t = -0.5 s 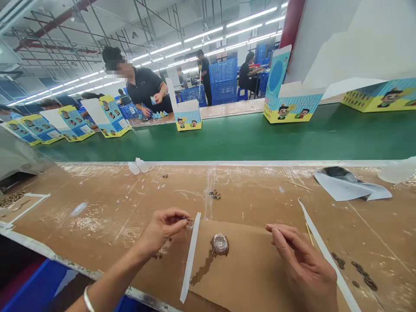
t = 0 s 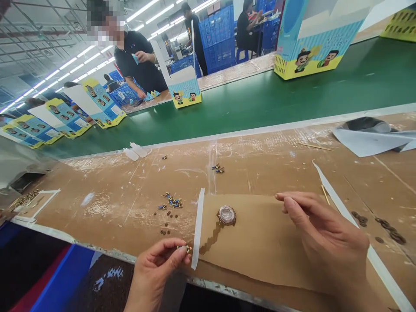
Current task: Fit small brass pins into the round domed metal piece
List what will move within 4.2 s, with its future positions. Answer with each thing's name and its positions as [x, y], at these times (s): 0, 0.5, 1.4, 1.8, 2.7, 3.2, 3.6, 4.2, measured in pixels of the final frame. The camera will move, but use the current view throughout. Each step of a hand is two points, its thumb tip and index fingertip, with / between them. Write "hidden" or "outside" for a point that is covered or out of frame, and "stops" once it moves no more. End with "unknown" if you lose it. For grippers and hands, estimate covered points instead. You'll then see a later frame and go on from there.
small brass pin: [187, 249] [198, 251] [199, 250] [200, 247] [197, 247] [203, 245] [204, 241] [193, 245]
left hand: [188, 248]/[185, 244] [196, 257]/[197, 254] [194, 259]/[198, 254] [194, 257]/[198, 250] [193, 257]/[196, 254] [196, 254]/[201, 249] [198, 251]/[204, 248] [190, 252]/[188, 246]
right hand: [288, 202]/[282, 203] [291, 203]/[284, 202] [294, 203]/[288, 202] [297, 205]/[292, 204] stops

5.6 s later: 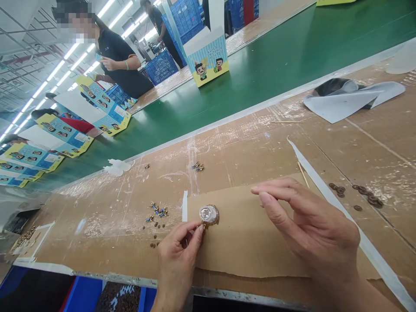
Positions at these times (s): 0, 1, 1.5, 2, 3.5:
small brass pin: [205, 224] [201, 222] [205, 225] [172, 242] [202, 213]
left hand: [201, 228]/[202, 225] [198, 227]/[200, 224] [201, 226]/[204, 224] [169, 243]/[170, 238] [197, 219]/[202, 218]
right hand: [261, 195]/[253, 193] [264, 197]/[256, 195] [264, 195]/[255, 194] [265, 196]/[256, 195] [271, 196]/[261, 197]

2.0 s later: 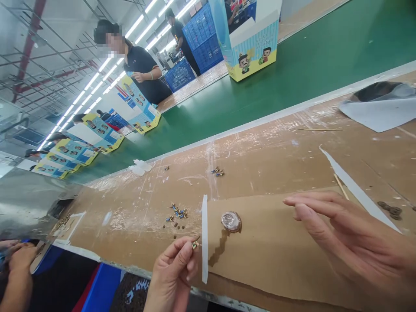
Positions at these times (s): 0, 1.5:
small brass pin: [195, 244] [225, 219]
left hand: [194, 244]/[192, 240] [220, 224]/[225, 224]

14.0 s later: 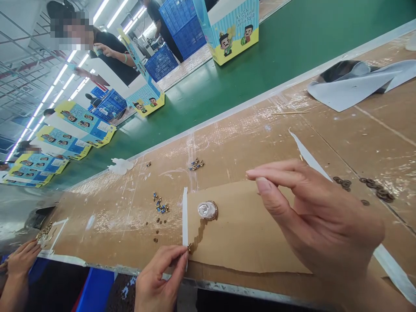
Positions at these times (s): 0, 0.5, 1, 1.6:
small brass pin: [190, 248] [191, 251] [171, 244] [196, 210]
left hand: [188, 255]/[189, 251] [189, 258]/[190, 255] [168, 246]/[164, 241] [193, 216]/[193, 213]
right hand: [249, 184]/[243, 180] [264, 185]/[253, 180] [264, 179]/[253, 179] [266, 178]/[253, 174]

